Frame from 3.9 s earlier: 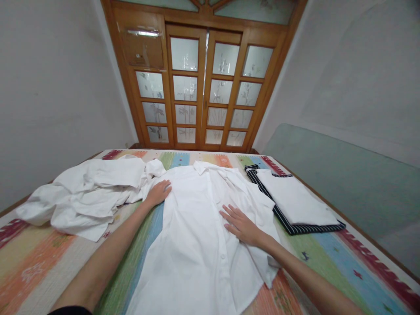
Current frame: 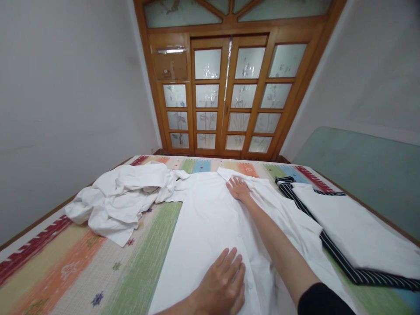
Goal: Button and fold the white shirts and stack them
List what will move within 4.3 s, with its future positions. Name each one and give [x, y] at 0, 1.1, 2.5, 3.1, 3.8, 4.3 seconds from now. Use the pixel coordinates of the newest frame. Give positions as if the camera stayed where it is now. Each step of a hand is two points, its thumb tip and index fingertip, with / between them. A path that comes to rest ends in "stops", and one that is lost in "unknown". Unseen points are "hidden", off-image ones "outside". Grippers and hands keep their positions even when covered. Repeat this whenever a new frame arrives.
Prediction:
white button-up shirt: [230, 236] [239, 246] [235, 247] [235, 247] [236, 249] [239, 258]
left hand: [242, 290]/[246, 266] [247, 295]/[247, 257] [246, 292]/[244, 255] [241, 292]/[238, 254] [207, 277]/[209, 245] [223, 297]/[227, 269]
right hand: [227, 184]/[230, 179] [234, 196]/[235, 189] [238, 209]/[235, 199] [306, 265]/[302, 255] [338, 247]/[339, 241] [316, 267]/[295, 245]

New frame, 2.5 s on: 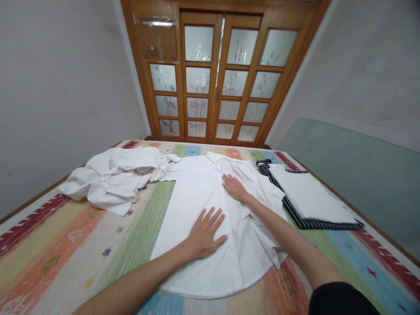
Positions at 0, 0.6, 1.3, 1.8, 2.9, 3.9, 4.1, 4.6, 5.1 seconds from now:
white button-up shirt: [220, 213] [220, 213] [220, 213] [221, 215] [217, 214] [221, 217] [222, 219] [223, 224] [219, 221]
left hand: [226, 238]/[226, 215] [222, 238]/[221, 215] [197, 232]/[198, 210] [208, 240]/[213, 225] [223, 187]/[223, 179] [227, 198]/[229, 189] [228, 201]/[229, 193] [226, 209]/[226, 196] [228, 212]/[230, 201]
right hand: [223, 185]/[221, 178] [270, 219]/[269, 214] [291, 203]/[294, 200] [273, 213]/[263, 203] [266, 244]/[258, 235] [307, 269]/[325, 283] [307, 278]/[326, 289] [283, 215]/[285, 216] [265, 191]/[267, 182]

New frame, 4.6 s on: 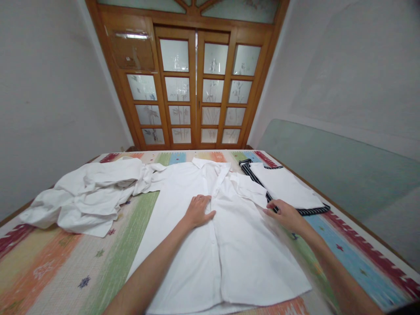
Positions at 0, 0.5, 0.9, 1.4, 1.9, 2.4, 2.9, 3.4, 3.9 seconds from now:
white button-up shirt: [211, 227] [209, 225] [211, 226] [212, 224] [212, 225] [209, 218] [210, 216] stops
right hand: [264, 209]/[267, 210] [249, 189]/[249, 181] [254, 184]/[252, 181] [287, 173]/[293, 170] [237, 175]/[235, 175] [220, 171]/[218, 162] [223, 164]/[225, 160] [220, 164]/[220, 151] [216, 167]/[212, 156]

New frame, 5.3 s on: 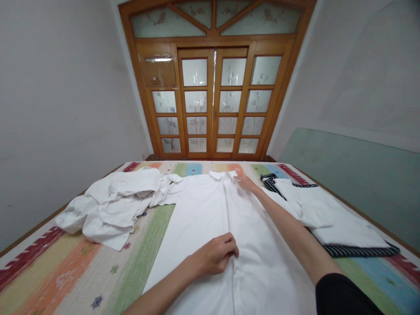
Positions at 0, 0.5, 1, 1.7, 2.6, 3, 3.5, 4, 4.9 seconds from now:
white button-up shirt: [230, 242] [226, 236] [225, 231] [223, 234] [227, 244] [229, 252] [229, 252] [229, 252] [224, 235]
left hand: [227, 256]/[238, 260] [235, 274]/[235, 271] [236, 285]/[234, 279] [238, 295]/[228, 287] outside/[230, 300] [246, 296]/[247, 260] outside/[253, 276] outside [170, 181]/[166, 179]
right hand: [239, 182]/[232, 179] [230, 176]/[226, 174] [222, 180]/[219, 178] [222, 177]/[221, 178] [223, 197]/[224, 190] [234, 229]/[233, 214] [231, 236]/[230, 218] [211, 201]/[216, 193] [210, 201]/[214, 193]

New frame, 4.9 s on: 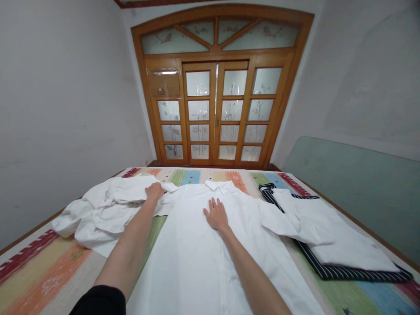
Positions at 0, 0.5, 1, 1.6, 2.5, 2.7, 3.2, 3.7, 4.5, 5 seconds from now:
left hand: [165, 187]/[161, 185] [126, 164]/[124, 165] [169, 174]/[167, 168] [212, 201]/[210, 194] [214, 194]/[213, 189] [214, 191]/[215, 188] [216, 189]/[218, 189] stops
right hand: [204, 209]/[209, 201] [204, 209]/[209, 201] [205, 209]/[209, 201] [214, 203]/[215, 197] [218, 191]/[218, 192] [217, 190]/[219, 190] [220, 188]/[220, 190] stops

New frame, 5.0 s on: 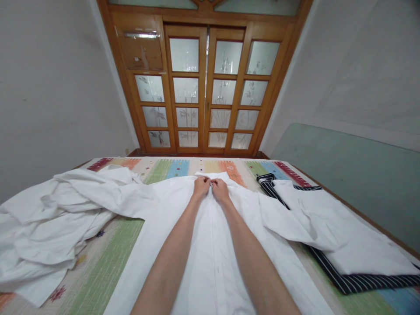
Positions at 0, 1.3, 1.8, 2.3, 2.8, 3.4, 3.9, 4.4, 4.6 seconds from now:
white button-up shirt: [211, 247] [212, 250] [212, 251] stops

